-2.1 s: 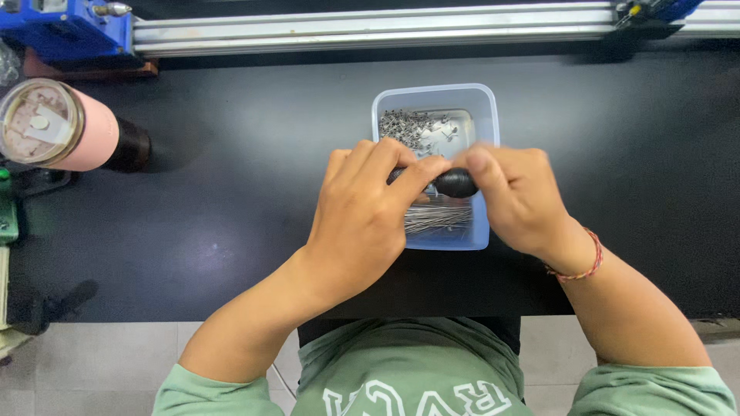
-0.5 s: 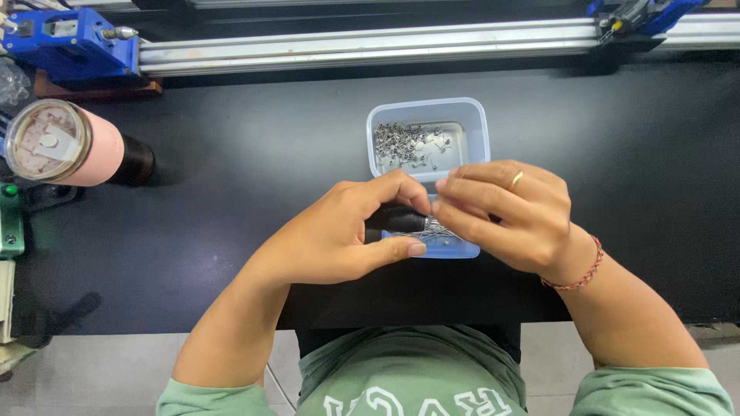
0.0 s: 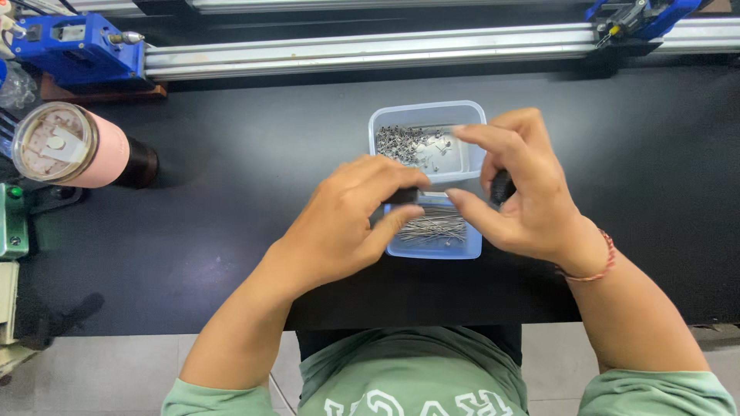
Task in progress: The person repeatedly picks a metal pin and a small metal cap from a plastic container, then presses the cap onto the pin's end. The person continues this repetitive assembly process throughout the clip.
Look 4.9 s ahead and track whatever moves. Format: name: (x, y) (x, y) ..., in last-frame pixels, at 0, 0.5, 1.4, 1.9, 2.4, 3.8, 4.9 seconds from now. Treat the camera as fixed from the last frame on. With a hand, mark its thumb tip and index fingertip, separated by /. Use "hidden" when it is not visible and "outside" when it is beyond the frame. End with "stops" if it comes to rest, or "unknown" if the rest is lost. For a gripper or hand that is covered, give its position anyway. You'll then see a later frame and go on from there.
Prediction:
black-handled tool with metal rod: (402, 195) (397, 181) (408, 194) (413, 192) (413, 192) (359, 147) (403, 216)
black oval tool handle with metal end: (501, 187) (452, 177) (450, 187) (451, 186) (449, 188) (484, 174) hidden
thin metal pin: (417, 174) (402, 142) (426, 190) (426, 189) (424, 190) hidden hidden
left hand: (419, 211)/(424, 185) (401, 190)/(410, 170) (418, 193)/(412, 183) (415, 189)/(426, 150) (410, 185)/(424, 160) (357, 162)/(372, 107) (426, 234)/(431, 211)
right hand: (452, 190)/(460, 137) (459, 192)/(457, 168) (451, 191)/(442, 204) (451, 201)/(455, 174) (449, 204)/(454, 173) (471, 183)/(484, 177) (443, 197)/(435, 206)

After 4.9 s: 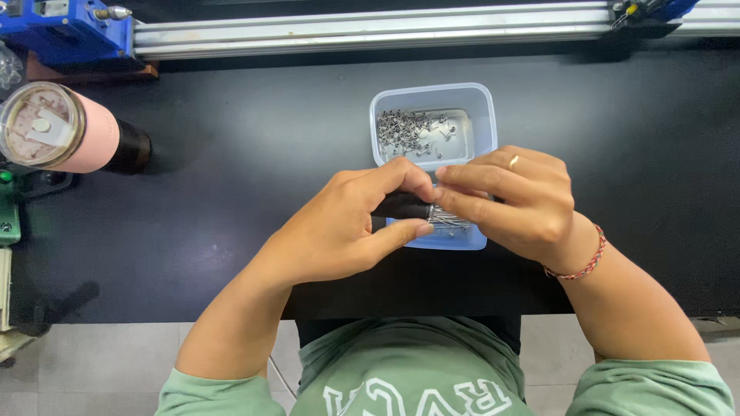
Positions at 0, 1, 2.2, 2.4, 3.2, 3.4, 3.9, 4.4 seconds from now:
black-handled tool with metal rod: (402, 207) (398, 173) (403, 179) (387, 178) (407, 181) (383, 180) (399, 185) (392, 188)
black oval tool handle with metal end: hidden (449, 168) (442, 176) (448, 179) (447, 176) (448, 182) (451, 181) (477, 188)
thin metal pin: (432, 203) hidden (419, 178) (426, 206) (420, 179) (422, 181) (425, 184) hidden
left hand: (426, 226)/(431, 201) (406, 179)/(411, 156) (398, 180)/(413, 122) (381, 185)/(432, 166) (404, 175)/(418, 126) (396, 184)/(432, 169) (425, 202)/(422, 126) (418, 208)/(418, 133)
right hand: (444, 187)/(435, 197) (456, 180)/(455, 161) (453, 167)/(448, 194) (455, 142)/(483, 222) (448, 190)/(449, 164) (459, 144)/(465, 228) (437, 204)/(447, 167) (441, 192)/(425, 184)

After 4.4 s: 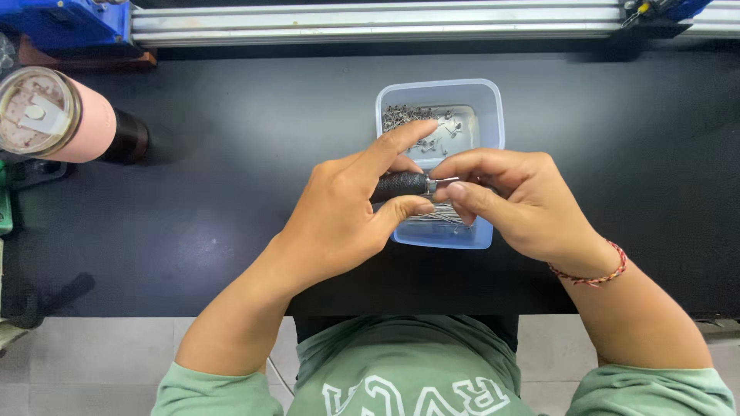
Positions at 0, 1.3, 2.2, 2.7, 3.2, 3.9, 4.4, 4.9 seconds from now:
black-handled tool with metal rod: (401, 185) (393, 165) (409, 208) (399, 200) (382, 174) (393, 203) (413, 216) (409, 173)
black oval tool handle with metal end: (488, 186) hidden (509, 203) hidden hidden hidden hidden (481, 179)
thin metal pin: hidden hidden hidden hidden hidden (449, 189) (444, 197) (426, 129)
left hand: (426, 205)/(430, 128) (403, 180)/(411, 126) (431, 234)/(435, 202) (417, 221)/(424, 192) (413, 192)/(411, 159) (425, 228)/(425, 204) (436, 234)/(446, 216) (413, 185)/(427, 162)
right hand: (450, 190)/(434, 181) (447, 214)/(472, 219) (457, 191)/(453, 198) (466, 183)/(456, 185) (446, 213)/(464, 216) (481, 184)/(477, 190) (465, 172)/(455, 193) (466, 193)/(467, 172)

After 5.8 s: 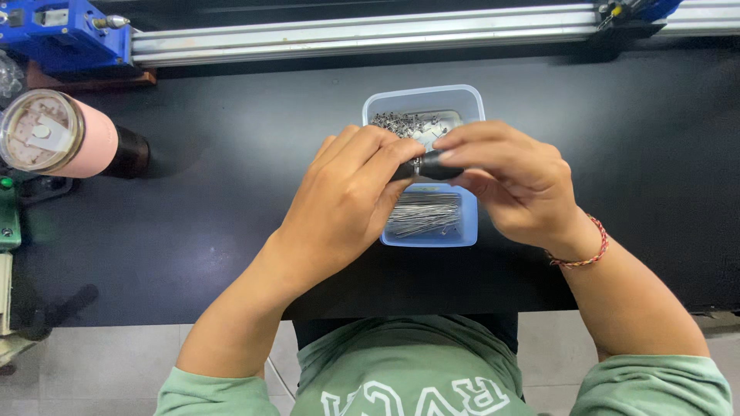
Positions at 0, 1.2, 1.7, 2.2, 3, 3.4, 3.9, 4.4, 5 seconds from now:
black-handled tool with metal rod: (404, 170) (392, 169) (388, 167) (388, 168) (369, 147) (382, 164) (385, 207) (394, 203) (391, 173)
left hand: (409, 179)/(419, 152) (389, 175)/(432, 153) (397, 169)/(428, 156) (398, 172)/(431, 152) (376, 160)/(383, 104) (390, 179)/(402, 128) (407, 222)/(417, 205) (417, 220)/(420, 201) (393, 180)/(400, 163)
right hand: (459, 171)/(448, 162) (472, 154)/(451, 141) (469, 155)/(452, 143) (474, 141)/(441, 170) (450, 219)/(450, 225) (457, 212)/(456, 224) (451, 202)/(435, 207) (438, 184)/(421, 193) (449, 173)/(454, 144)

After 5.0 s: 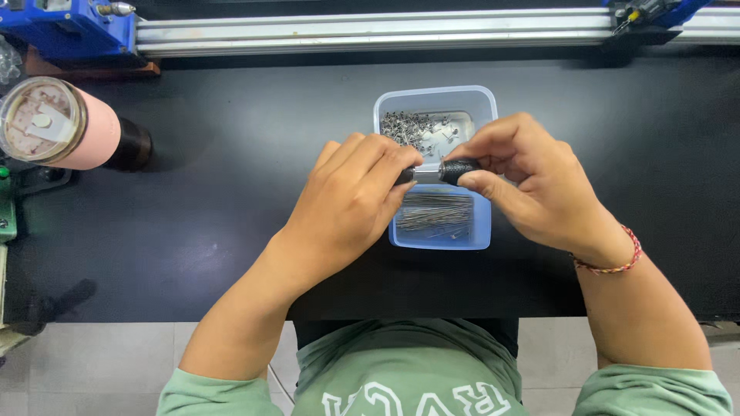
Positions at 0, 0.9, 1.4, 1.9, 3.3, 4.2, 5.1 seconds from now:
black-handled tool with metal rod: (405, 176) (393, 179) (407, 180) (421, 181) (366, 138) (388, 170) (409, 211)
left hand: (406, 182)/(415, 165) (399, 174)/(440, 164) (402, 175)/(439, 157) (411, 174)/(443, 151) (371, 154)/(382, 91) (391, 187)/(419, 138) (431, 229)/(443, 209)
right hand: (464, 178)/(470, 148) (472, 144)/(499, 228) (468, 142)/(495, 218) (468, 141)/(474, 223) (432, 223)/(455, 221) (445, 225)/(454, 223) (451, 192)/(450, 200)

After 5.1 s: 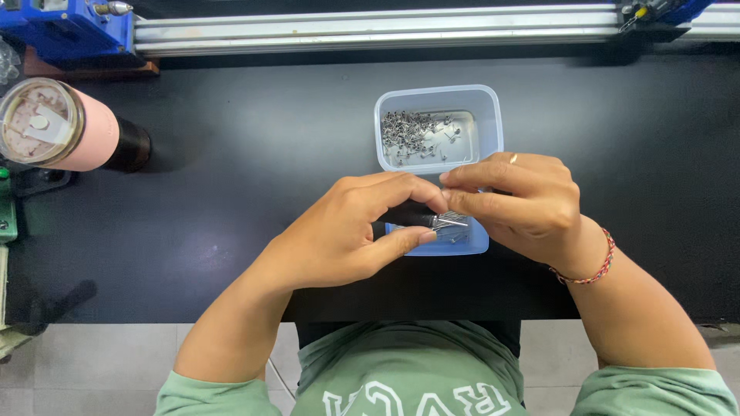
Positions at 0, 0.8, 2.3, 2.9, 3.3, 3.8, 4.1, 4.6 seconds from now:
black-handled tool with metal rod: (408, 215) (401, 179) (388, 178) (414, 188) (393, 181) (363, 135) (380, 152) (387, 197)
black oval tool handle with metal end: hidden (452, 174) (447, 180) (453, 186) (450, 185) (494, 171) (504, 182) (522, 203)
left hand: (430, 234)/(443, 213) (396, 185)/(411, 163) (399, 179)/(426, 166) (407, 184)/(432, 155) (403, 185)/(437, 170) (357, 149)/(381, 88) (384, 165)/(403, 106) (400, 211)/(421, 191)
right hand: (451, 195)/(450, 203) (459, 196)/(460, 164) (448, 218)/(463, 164) (454, 199)/(457, 169) (461, 184)/(454, 150) (482, 180)/(498, 169) (463, 223)/(457, 234) (475, 199)/(482, 196)

